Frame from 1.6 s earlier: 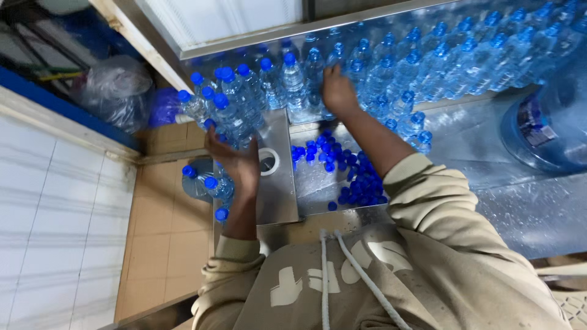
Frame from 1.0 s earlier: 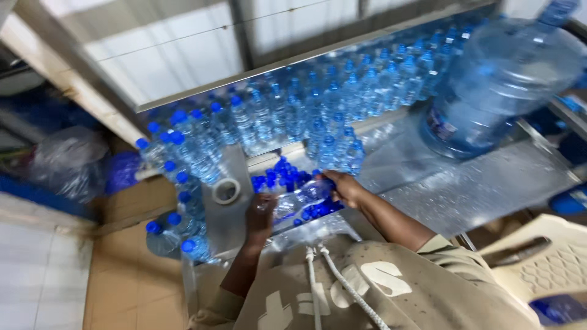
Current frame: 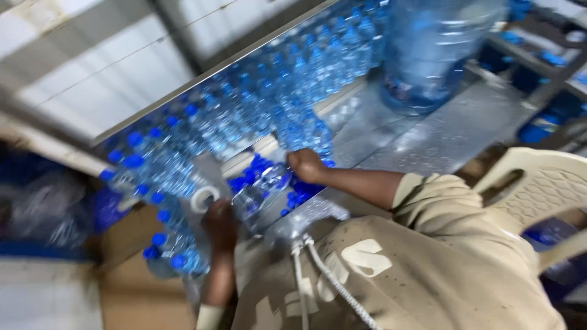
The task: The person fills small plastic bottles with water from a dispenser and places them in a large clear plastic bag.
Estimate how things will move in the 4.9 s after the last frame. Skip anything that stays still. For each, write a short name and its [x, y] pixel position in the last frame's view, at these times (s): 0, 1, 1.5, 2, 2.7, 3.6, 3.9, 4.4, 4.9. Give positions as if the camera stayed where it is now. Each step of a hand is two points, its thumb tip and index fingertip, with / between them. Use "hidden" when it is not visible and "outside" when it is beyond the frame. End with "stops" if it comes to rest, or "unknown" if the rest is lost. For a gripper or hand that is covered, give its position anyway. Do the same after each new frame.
small clear water bottle: [261, 190] [167, 141] stops
small clear water bottle: [190, 117] [190, 117] [190, 117] [213, 117] [230, 171] [255, 193] [243, 188] [186, 161] [176, 166]
blue bottle cap: hidden hidden [237, 184] hidden hidden hidden [271, 168] [170, 151] [152, 149]
left hand: [237, 219]/[229, 206] [229, 211]/[200, 205] [233, 221]/[200, 210] [234, 220]/[202, 207] [204, 180]/[221, 188] [215, 190]/[223, 202] [229, 197]/[221, 190] [230, 204]/[202, 191] [229, 213]/[198, 200]
right hand: [286, 157]/[291, 166] [182, 166]/[191, 130] [248, 187]/[240, 189] [207, 102]/[202, 91] [262, 136]/[256, 140] [294, 165]/[295, 158] [271, 146]/[282, 169] [196, 176]/[197, 152] [224, 176]/[225, 177]

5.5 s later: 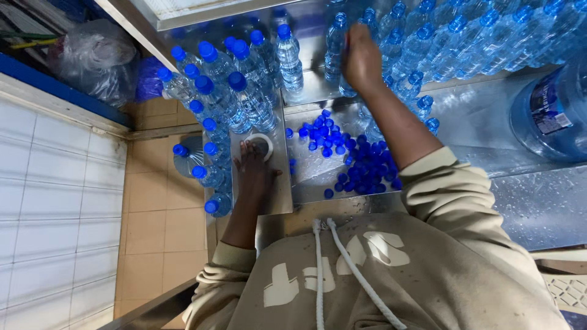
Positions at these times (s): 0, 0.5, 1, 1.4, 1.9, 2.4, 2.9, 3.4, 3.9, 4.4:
small clear water bottle: [351, 73] [352, 78] [331, 153] [337, 177] [315, 179] [265, 190] [239, 158] [228, 166] [230, 180] [227, 169]
small clear water bottle: [335, 48] [335, 48] [335, 48] [335, 48] [335, 48] [335, 48] [335, 48] [335, 48] [338, 69] [340, 90]
blue bottle cap: hidden hidden [377, 151] [369, 156] [359, 162] [265, 196] [228, 140] [209, 154] [207, 167] [208, 160]
left hand: [281, 172]/[254, 142] [283, 167]/[255, 138] [303, 160]/[295, 141] [291, 166]/[295, 168] [278, 194]/[283, 185] [282, 190]/[258, 165] [263, 179]/[228, 169] [258, 182]/[214, 177] [256, 196]/[198, 175] [261, 207]/[259, 202]
right hand: [353, 46]/[350, 42] [346, 68]/[351, 60] [377, 140]/[368, 134] [393, 162]/[386, 150] [367, 150]/[364, 164] [274, 201]/[290, 204] [304, 182]/[305, 182] [306, 149]/[307, 143] [330, 22]/[330, 25] [335, 73]/[331, 63]

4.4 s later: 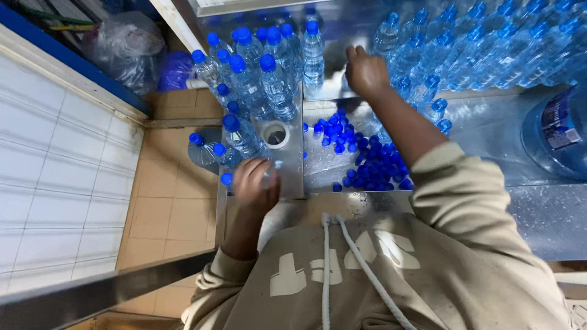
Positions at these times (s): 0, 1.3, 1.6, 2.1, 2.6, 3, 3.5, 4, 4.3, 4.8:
small clear water bottle: [356, 78] [326, 188] [325, 197] [275, 154] [270, 137] [275, 143] stops
small clear water bottle: [429, 140] [429, 140] [429, 140] [429, 140] [429, 140] [429, 140] [422, 136] [396, 165] [355, 183] [326, 182]
blue bottle cap: hidden hidden [362, 180] [263, 135] [260, 119] [265, 124] stops
blue bottle cap: hidden hidden hidden hidden hidden [340, 148] [434, 105] [466, 161] [401, 172] [348, 167]
left hand: [273, 171]/[272, 166] [290, 167]/[292, 179] [317, 212]/[305, 192] [293, 165]/[270, 158] [282, 156]/[265, 154] [302, 172]/[294, 171] [325, 174]/[327, 169] [322, 162]/[328, 159] [322, 176]/[322, 156] [298, 179]/[288, 175]
right hand: [353, 64]/[350, 54] [380, 155]/[377, 157] [357, 155]/[361, 175] [267, 140]/[271, 121] [300, 158]/[302, 159] [334, 151]/[334, 148] [426, 120]/[432, 116] [451, 151]/[459, 147] [403, 147]/[384, 148] [372, 138]/[366, 152]

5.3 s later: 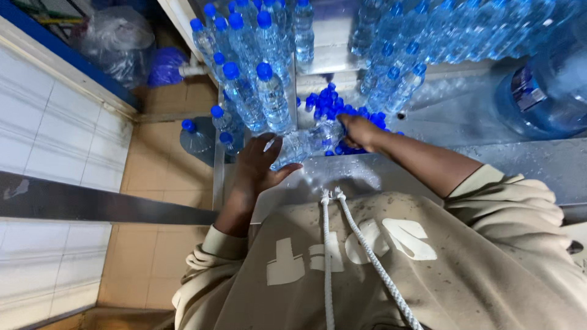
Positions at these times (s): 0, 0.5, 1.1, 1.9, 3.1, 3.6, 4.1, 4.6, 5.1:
small clear water bottle: [310, 144] [250, 134] [243, 132] stops
small clear water bottle: [405, 89] [405, 89] [405, 89] [401, 96] [422, 117] [414, 123] [419, 119] [419, 125] [401, 118]
blue bottle cap: [294, 118] [253, 117] [228, 112] [237, 104] stops
blue bottle cap: hidden hidden [352, 109] hidden [537, 121] [531, 128] [515, 123] [533, 127] [484, 91]
left hand: [298, 165]/[280, 137] [264, 148]/[235, 132] [261, 147]/[218, 134] [310, 142]/[307, 136] [393, 120]/[387, 95] [372, 105]/[374, 106] [384, 106]/[388, 105] [372, 108]/[373, 110] [368, 143]/[360, 114]
right hand: [341, 115]/[340, 130] [289, 126]/[305, 124] [345, 116]/[345, 116] [389, 94]/[394, 91] [470, 102]/[453, 109] [464, 113]/[460, 125] [458, 110]/[446, 138] [465, 118]/[454, 138] [421, 103]/[429, 95]

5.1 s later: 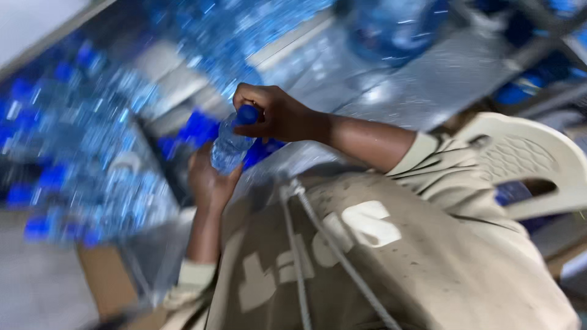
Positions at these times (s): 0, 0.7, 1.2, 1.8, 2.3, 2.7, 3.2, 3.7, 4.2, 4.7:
small clear water bottle: [232, 144] [175, 138] [154, 199] stops
small clear water bottle: hidden hidden hidden [276, 77] [266, 70] [285, 77] [267, 127] [252, 168] [223, 213] [185, 260]
blue bottle cap: [247, 115] [143, 122] [110, 207] stops
blue bottle cap: hidden hidden hidden hidden hidden hidden hidden [280, 130] [260, 167] [190, 263]
left hand: [240, 163]/[213, 141] [216, 154]/[171, 156] [228, 195]/[204, 201] [245, 146]/[233, 139] [266, 112]/[258, 100] [256, 122]/[244, 111] [237, 140]/[231, 136] [222, 181]/[220, 179] [202, 234]/[188, 227] [195, 247]/[180, 245]
right hand: [232, 127]/[238, 114] [213, 148]/[200, 130] [263, 156]/[258, 153] [255, 86]/[253, 74] [253, 51]/[258, 57] [269, 65]/[270, 59] [288, 88]/[293, 97] [269, 117]/[271, 128] [248, 162]/[260, 173] [198, 261]/[206, 251]

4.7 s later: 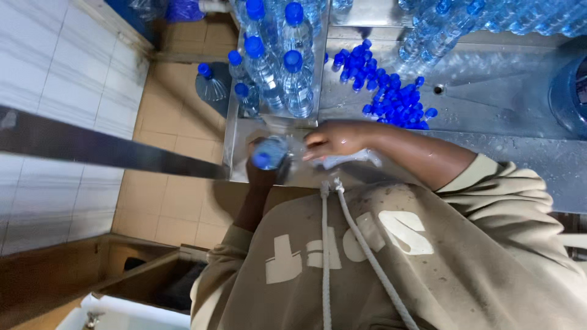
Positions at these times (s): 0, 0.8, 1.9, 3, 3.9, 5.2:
small clear water bottle: [270, 153] [220, 113] [232, 110] stops
small clear water bottle: hidden hidden [388, 119] [335, 149] [256, 124] [249, 124]
small clear water bottle: hidden hidden [454, 42] [454, 42] [454, 42] [423, 61]
blue bottle cap: [262, 159] [200, 100] [218, 98] stops
blue bottle cap: hidden [372, 81] [426, 110] [370, 136] [240, 112] [225, 111]
blue bottle cap: hidden hidden hidden hidden [408, 99] [434, 49]
left hand: [282, 148]/[266, 139] [247, 120]/[214, 107] [351, 114]/[350, 111] [330, 167]/[312, 147] [274, 123]/[242, 126] [310, 138]/[300, 130]
right hand: [307, 157]/[313, 154] [370, 84]/[367, 86] [422, 92]/[408, 96] [363, 124]/[365, 137] [399, 102]/[402, 103] [428, 45]/[432, 44]

